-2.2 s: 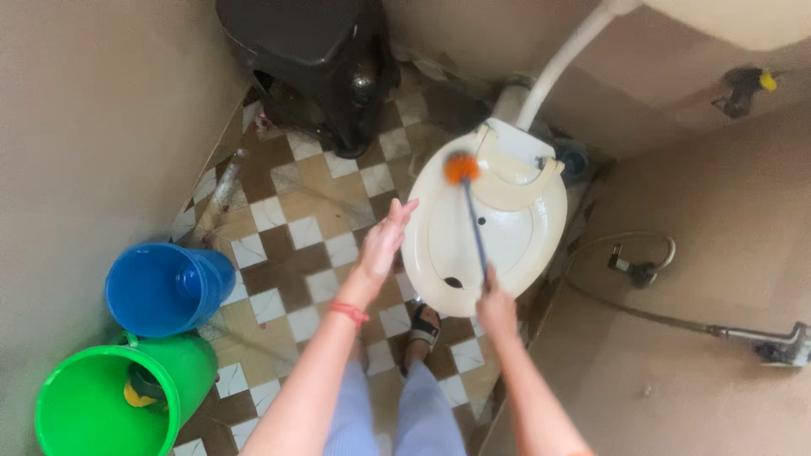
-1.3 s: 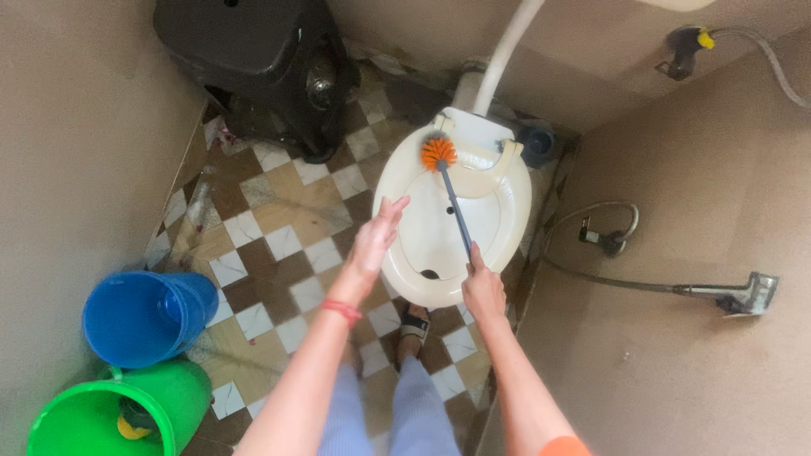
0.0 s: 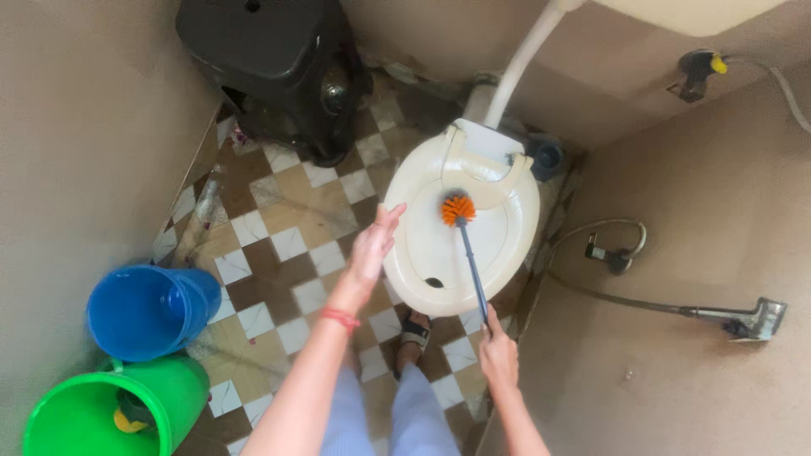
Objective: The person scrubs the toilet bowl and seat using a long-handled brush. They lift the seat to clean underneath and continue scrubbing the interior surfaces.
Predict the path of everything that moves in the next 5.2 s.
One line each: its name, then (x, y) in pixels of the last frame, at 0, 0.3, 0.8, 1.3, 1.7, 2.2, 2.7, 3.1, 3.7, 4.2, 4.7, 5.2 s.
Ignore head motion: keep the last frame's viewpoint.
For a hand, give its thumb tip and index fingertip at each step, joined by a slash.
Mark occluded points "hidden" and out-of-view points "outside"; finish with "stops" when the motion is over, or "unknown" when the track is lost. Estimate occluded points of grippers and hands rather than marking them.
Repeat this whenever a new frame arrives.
orange-bristled toilet brush: (473, 269) (489, 305) (480, 306) (420, 278) (482, 308) (447, 349) (474, 388) (472, 403) (405, 380) (432, 397) (509, 362) (626, 174)
white toilet seat with lid: (461, 222) (461, 222) (461, 222) (461, 222) (461, 222) (461, 222) (461, 222) (461, 222) (461, 222) (467, 218) (501, 171) (536, 86)
left hand: (379, 208)/(402, 204) (356, 207)/(384, 204) (346, 215)/(380, 210) (339, 234)/(375, 227) (346, 257)/(382, 247) (353, 315)/(386, 294) (362, 362)/(404, 323) (350, 359)/(402, 316) (302, 310)/(353, 287) (278, 298)/(359, 275) (224, 254)/(333, 227) (228, 188)/(351, 151)
right hand: (486, 326)/(491, 306) (488, 361)/(494, 337) (485, 363)/(492, 331) (414, 345)/(423, 323) (475, 377)/(483, 356) (449, 397)/(457, 373) (475, 422)/(470, 404) (463, 423)/(460, 426) (396, 405)/(396, 401) (412, 453)/(430, 430) (486, 440)/(509, 408) (607, 252)/(616, 220)

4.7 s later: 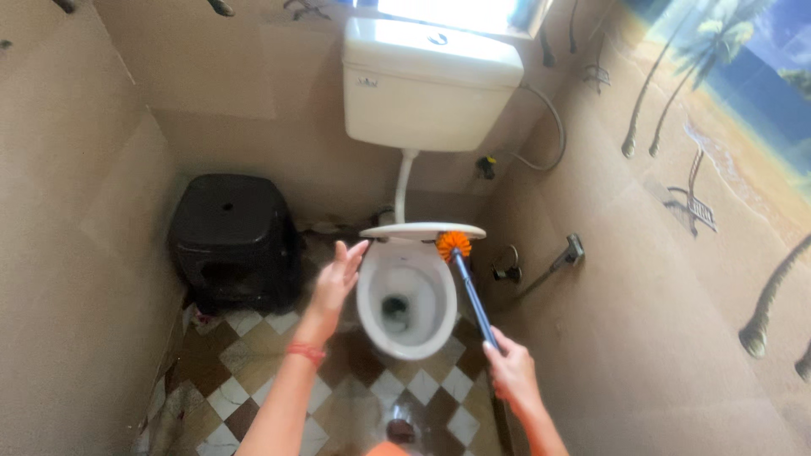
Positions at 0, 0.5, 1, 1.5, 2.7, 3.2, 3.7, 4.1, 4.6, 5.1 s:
orange-bristled toilet brush: (474, 298) (469, 191) (462, 176) (455, 228) (428, 216) (444, 204) (478, 197) (475, 212) (463, 214) (469, 234)
white toilet seat with lid: (422, 232) (419, 189) (420, 183) (420, 183) (420, 183) (420, 183) (420, 183) (420, 183) (420, 183) (425, 191)
left hand: (336, 247)/(364, 245) (345, 205)/(366, 204) (350, 199)/(366, 200) (355, 208)/(372, 211) (355, 211)/(358, 212) (370, 210)/(372, 211) (398, 199)/(399, 202) (409, 203)/(409, 206) (401, 212)/(402, 218) (398, 209)/(402, 212)
right hand: (487, 345)/(490, 328) (481, 222)/(479, 213) (472, 206)/(469, 195) (471, 253)/(470, 241) (466, 229)/(454, 222) (480, 221)/(468, 211) (507, 226)/(497, 213) (506, 237)/(496, 225) (497, 245)/(486, 233) (497, 255)/(489, 245)

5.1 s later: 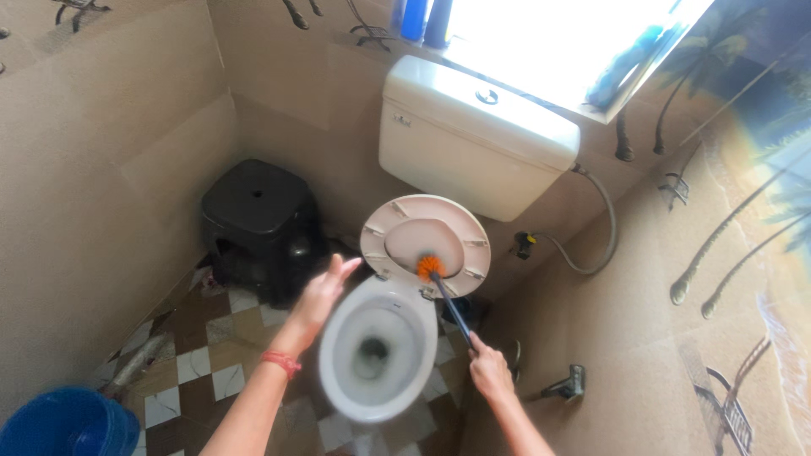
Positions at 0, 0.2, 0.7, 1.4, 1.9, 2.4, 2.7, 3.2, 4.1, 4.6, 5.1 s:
orange-bristled toilet brush: (454, 310) (465, 292) (476, 272) (499, 286) (435, 228) (464, 248) (448, 231) (453, 239) (440, 258) (439, 282) (469, 302)
left hand: (335, 258)/(358, 261) (337, 252)/(363, 256) (319, 241)/(351, 246) (315, 235)/(348, 241) (247, 227)/(285, 228) (297, 220)/(331, 223) (314, 226)/(346, 230) (305, 231)/(338, 233) (294, 238)/(325, 239) (309, 258)/(332, 260) (299, 274)/(322, 276)
right hand: (473, 348)/(472, 332) (482, 335)/(483, 316) (498, 303)/(498, 289) (506, 312)/(508, 299) (429, 255)/(429, 251) (451, 277)/(452, 269) (455, 273)/(454, 258) (439, 266)/(444, 256) (458, 300)/(453, 279) (470, 312)/(461, 297) (495, 326)/(489, 311)

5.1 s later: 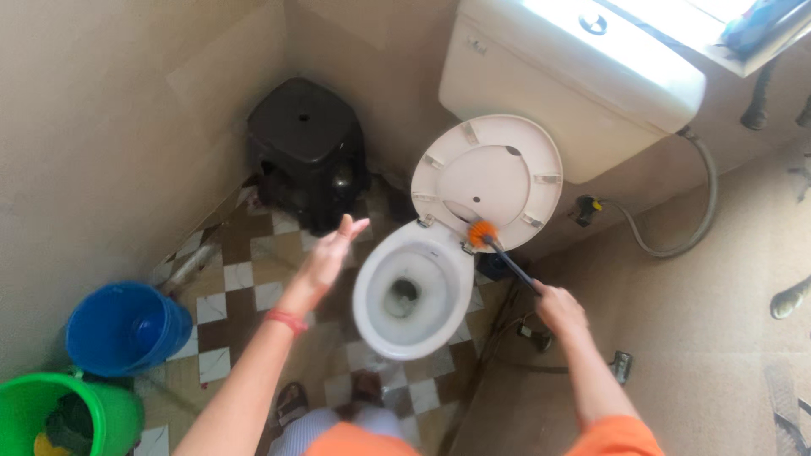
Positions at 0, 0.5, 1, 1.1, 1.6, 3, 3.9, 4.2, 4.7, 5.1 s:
orange-bristled toilet brush: (513, 266) (547, 256) (473, 332) (451, 344) (392, 338) (409, 305) (472, 299) (489, 294) (510, 299) (492, 307)
left hand: (343, 219)/(365, 222) (380, 224)/(400, 228) (325, 257)/(356, 255) (313, 273)/(344, 267) (324, 326)/(330, 315) (348, 339)/(357, 333) (350, 343)/(359, 337) (346, 345)/(354, 339) (350, 346)/(359, 341) (367, 350)/(374, 343)
right hand: (537, 296)/(533, 278) (558, 308)/(564, 289) (475, 371)/(469, 374) (450, 387)/(446, 388) (409, 379)/(415, 367) (416, 343)/(423, 339) (477, 327)/(482, 323) (501, 325)/(508, 321) (529, 332)/(537, 325) (502, 340)/(510, 335)

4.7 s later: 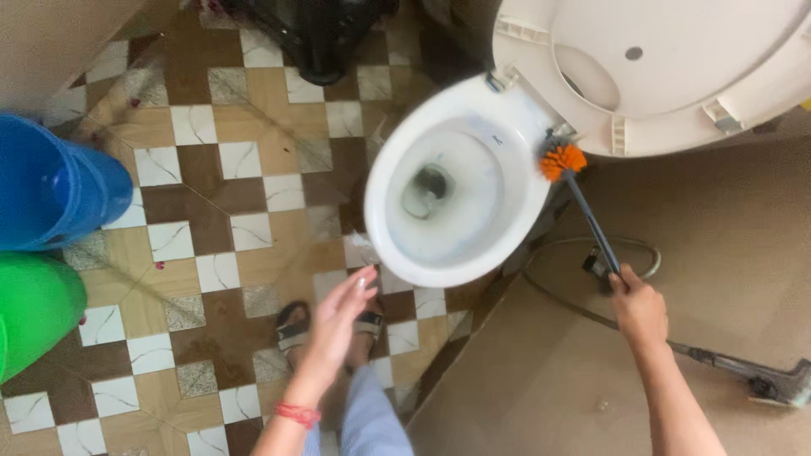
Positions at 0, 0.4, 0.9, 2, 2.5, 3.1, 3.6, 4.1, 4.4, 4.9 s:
orange-bristled toilet brush: (593, 225) (564, 234) (564, 267) (449, 340) (468, 351) (512, 276) (409, 308) (433, 359) (397, 316) (442, 174)
left hand: (358, 284)/(370, 269) (385, 293)/(394, 276) (396, 255)/(409, 235) (338, 275)/(364, 255) (406, 278)/(421, 263) (425, 268)/(441, 258) (346, 262)/(372, 250) (315, 263)/(349, 248) (281, 264)/(320, 246) (246, 274)/(289, 250)
right hand: (613, 278)/(622, 268) (571, 284)/(579, 275) (605, 285)/(609, 273) (471, 411)/(478, 402) (470, 398)/(481, 392) (501, 323)/(505, 319) (414, 374)/(424, 365) (432, 420)/(443, 409) (403, 384)/(412, 374) (463, 230)/(472, 224)

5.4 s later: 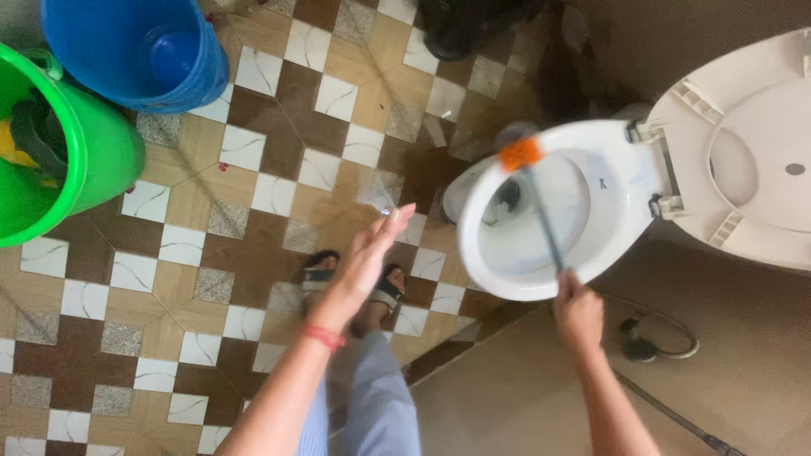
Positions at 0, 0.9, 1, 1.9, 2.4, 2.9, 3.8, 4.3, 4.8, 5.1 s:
orange-bristled toilet brush: (545, 225) (580, 245) (574, 287) (526, 329) (540, 339) (623, 299) (489, 300) (568, 290) (594, 241) (622, 273)
left hand: (389, 216)/(409, 207) (459, 228)/(470, 226) (462, 224)/(473, 222) (446, 235)/(462, 224) (441, 245)/(457, 232) (448, 256)/(464, 246) (470, 265)/(482, 255) (479, 272)/(486, 264) (464, 256)/(470, 251) (469, 246)/(473, 243)
right hand: (563, 278)/(568, 276) (561, 283)/(561, 283) (570, 331)/(574, 331) (550, 373)/(547, 390) (557, 384)/(565, 368) (634, 370)/(642, 374) (490, 335)/(477, 332) (559, 330)/(563, 330) (604, 277)/(606, 280) (631, 316)/(635, 319)

